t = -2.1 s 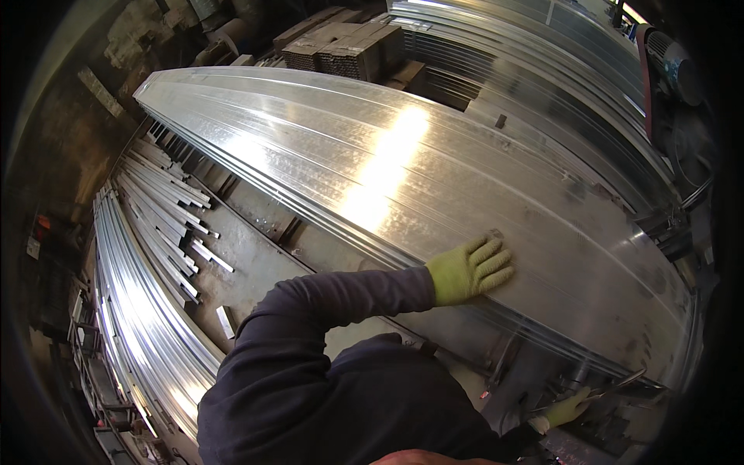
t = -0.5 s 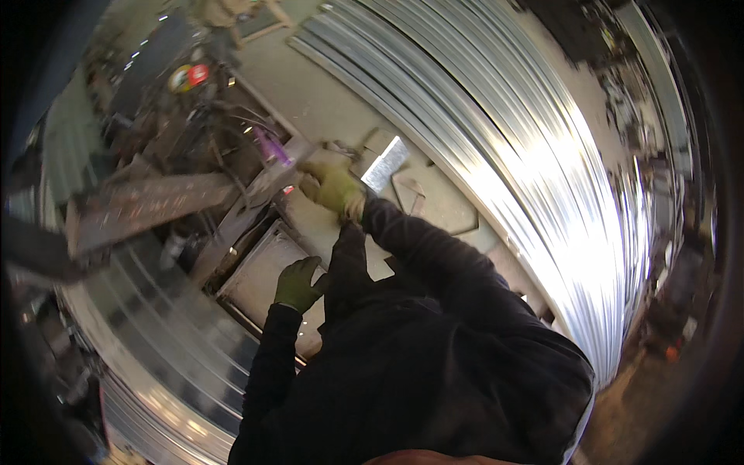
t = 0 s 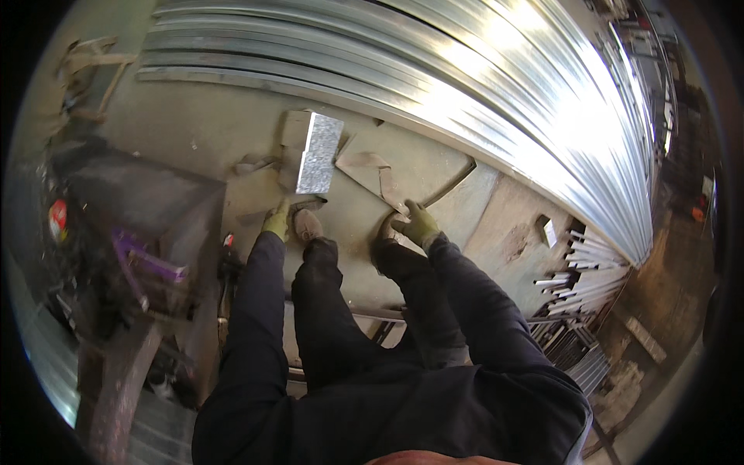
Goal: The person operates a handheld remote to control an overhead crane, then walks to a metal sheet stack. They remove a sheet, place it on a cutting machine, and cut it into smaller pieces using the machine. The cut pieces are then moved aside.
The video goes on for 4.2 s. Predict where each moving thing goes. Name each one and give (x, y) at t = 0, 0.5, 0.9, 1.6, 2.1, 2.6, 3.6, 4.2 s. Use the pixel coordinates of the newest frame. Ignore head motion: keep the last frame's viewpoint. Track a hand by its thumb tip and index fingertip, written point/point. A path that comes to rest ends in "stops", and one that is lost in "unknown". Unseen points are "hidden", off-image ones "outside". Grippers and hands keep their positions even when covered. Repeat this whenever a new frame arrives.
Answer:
folded galvanized sheet offcut: (310, 151) (310, 147) (317, 131) (285, 162) (154, 251) (107, 48) hidden hidden
bent metal strap: (363, 184) (348, 169) (332, 133) (463, 159) (432, 225) (486, 266) hidden hidden
left hand: (286, 198)/(280, 211) (284, 171)/(289, 169) (311, 145)/(302, 128) (285, 189)/(275, 171) (164, 283)/(144, 253) (105, 116)/(106, 94) unknown
right hand: (393, 223)/(407, 201) (367, 191)/(369, 187) (331, 134)/(329, 131) (460, 160)/(454, 162) (444, 235)/(442, 237) (479, 290)/(473, 293) unknown

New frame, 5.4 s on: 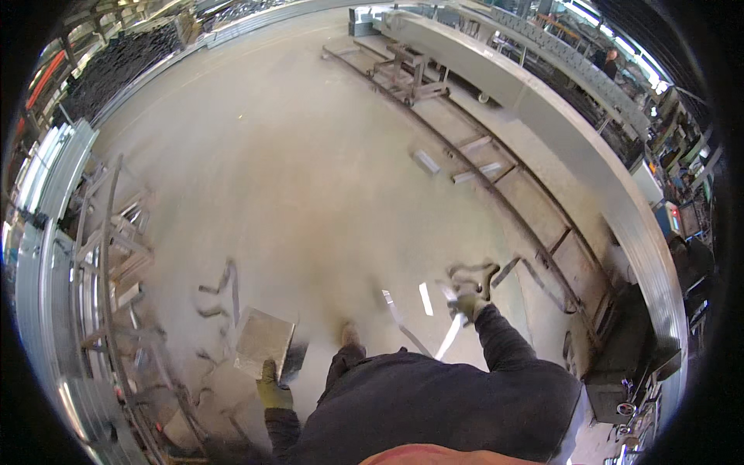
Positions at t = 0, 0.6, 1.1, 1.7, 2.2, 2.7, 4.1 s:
folded galvanized sheet offcut: (270, 343) (247, 203) (251, 215) (230, 181) (220, 163) (214, 95) (258, 10)
bent metal strap: (450, 334) (462, 224) hidden hidden hidden hidden hidden
left hand: (273, 363)/(266, 356) (245, 210)/(244, 212) (261, 212)/(250, 225) (231, 175)/(225, 190) (218, 158)/(222, 169) (214, 95)/(214, 100) (220, 105)/(219, 112)
right hand: (448, 308)/(447, 309) (458, 241)/(458, 246) (374, 144)/(378, 150) (345, 114)/(352, 123) (246, 3)/outside (224, 74)/(226, 79) (259, 15)/(263, 12)

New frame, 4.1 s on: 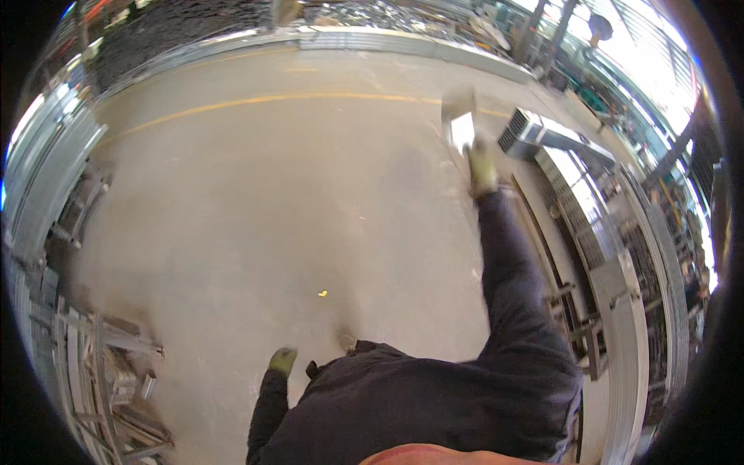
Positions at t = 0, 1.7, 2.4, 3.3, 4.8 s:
left hand: (297, 351)/(290, 348) outside outside unknown
right hand: (462, 142)/(470, 135) (213, 453)/(216, 448) outside outside outside/(158, 464)

